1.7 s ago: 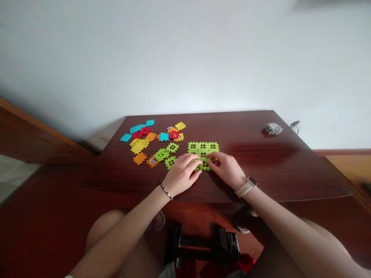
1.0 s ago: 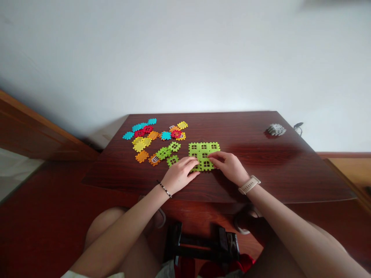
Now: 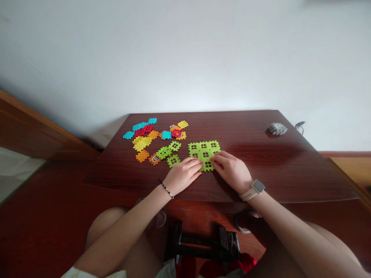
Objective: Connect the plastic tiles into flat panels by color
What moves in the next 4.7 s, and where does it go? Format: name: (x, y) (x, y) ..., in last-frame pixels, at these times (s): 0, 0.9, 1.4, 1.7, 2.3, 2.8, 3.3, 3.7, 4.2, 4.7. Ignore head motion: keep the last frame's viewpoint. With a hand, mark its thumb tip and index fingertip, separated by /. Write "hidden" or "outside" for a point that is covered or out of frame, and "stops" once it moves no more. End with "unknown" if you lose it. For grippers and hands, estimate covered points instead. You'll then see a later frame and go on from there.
green window tile: (173, 161) (173, 161) (173, 161) (173, 161) (173, 161) (175, 160) (176, 159) (176, 156) (190, 160) (201, 158)
left hand: (201, 172)/(205, 167) (201, 171)/(206, 167) (201, 168)/(208, 164) (201, 168)/(206, 165) (201, 168)/(205, 166) (189, 160)/(187, 155) (180, 162)/(179, 155) (178, 154)/(179, 154) (189, 153)/(190, 152) (198, 161)/(198, 151)
right hand: (213, 162)/(210, 163) (213, 165)/(209, 163) (210, 167)/(208, 161) (209, 168)/(207, 161) (209, 167)/(205, 160) (208, 168)/(205, 159) (208, 168)/(205, 159) (209, 167)/(205, 159) (206, 165)/(203, 155) (203, 166)/(202, 151)

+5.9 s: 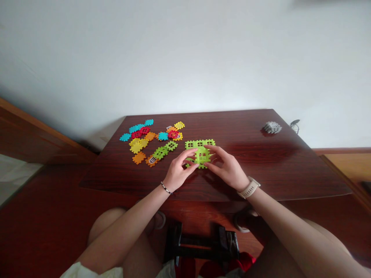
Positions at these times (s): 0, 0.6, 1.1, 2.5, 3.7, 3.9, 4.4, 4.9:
green window tile: (202, 157) (207, 160) (218, 155) (215, 164) stops
left hand: (197, 165)/(198, 151) (201, 169)/(203, 156) (204, 174)/(210, 165) (203, 172)/(211, 168) stops
right hand: (205, 164)/(203, 147) (208, 167)/(205, 154) (220, 160)/(221, 142) (216, 168)/(211, 165) (219, 162)/(218, 165) (216, 163)/(216, 168) stops

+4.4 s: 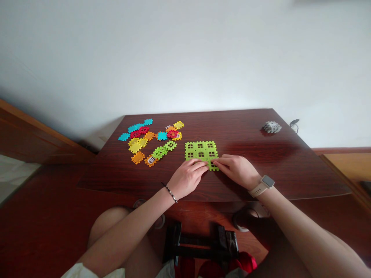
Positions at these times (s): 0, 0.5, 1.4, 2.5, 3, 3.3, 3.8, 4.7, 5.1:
green window tile: (162, 150) (162, 150) (162, 150) (163, 149) (162, 151) (163, 150) (163, 149) (161, 141) (186, 152)
left hand: (203, 173)/(212, 169) (202, 173)/(211, 168) (201, 174)/(212, 169) (167, 149)/(164, 139) (168, 154)/(161, 144) (167, 152)/(164, 145) (166, 152)/(165, 142) (164, 144)/(163, 132) (188, 155)/(186, 146)
right hand: (216, 163)/(215, 167) (214, 162)/(217, 169) (218, 160)/(217, 162) (217, 159)/(217, 162) (218, 159)/(217, 162) (218, 159)/(217, 161) (218, 159)/(217, 161) (218, 159)/(217, 162) (214, 161)/(208, 151)

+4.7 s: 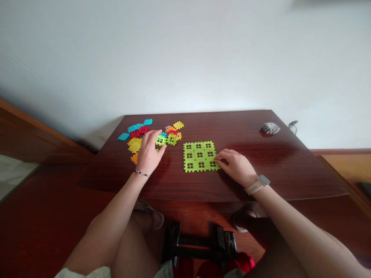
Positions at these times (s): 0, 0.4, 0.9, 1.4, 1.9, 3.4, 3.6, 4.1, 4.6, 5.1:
green window tile: (213, 164) (213, 164) (213, 164) (213, 165) (211, 172) stops
green window tile: (161, 141) (186, 152) (202, 158) (216, 151) (217, 155) (219, 151) stops
left hand: (163, 144)/(163, 132) (187, 155)/(185, 146) (198, 160)/(198, 163) (206, 180)/(212, 168) (205, 178)/(207, 173) (203, 178)/(208, 174) stops
right hand: (217, 160)/(216, 162) (213, 161)/(207, 151) (209, 161)/(205, 153) (218, 150)/(214, 145) (217, 151)/(216, 146) (218, 154)/(211, 146) (217, 154)/(211, 146) (217, 153)/(214, 148) (215, 155)/(212, 150) (215, 154)/(210, 149)

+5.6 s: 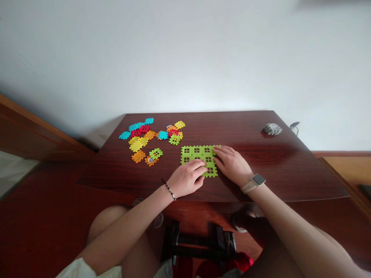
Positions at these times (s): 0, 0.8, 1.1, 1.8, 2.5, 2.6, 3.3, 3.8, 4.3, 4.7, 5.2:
left hand: (203, 175)/(208, 173) (203, 175)/(208, 173) (203, 175)/(208, 172) (203, 172)/(209, 167) (201, 175)/(202, 161) (198, 174)/(199, 160) (198, 174)/(198, 162) (198, 172)/(198, 161) (198, 172)/(199, 162) (193, 164)/(194, 158) (176, 148)/(176, 141)

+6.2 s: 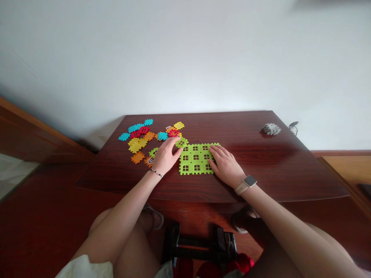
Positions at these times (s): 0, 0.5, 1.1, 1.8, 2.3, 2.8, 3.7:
green window tile: (181, 143) (200, 157) (203, 157) (222, 148) (221, 148) (218, 151) (217, 156)
left hand: (181, 148)/(182, 140) (198, 165)/(201, 151) (197, 166)/(201, 160) stops
right hand: (209, 160)/(207, 148) (209, 162)/(201, 152) (209, 161)/(206, 154) (219, 149)/(220, 141) (217, 154)/(220, 141) (222, 151)/(221, 146) (217, 160)/(214, 149)

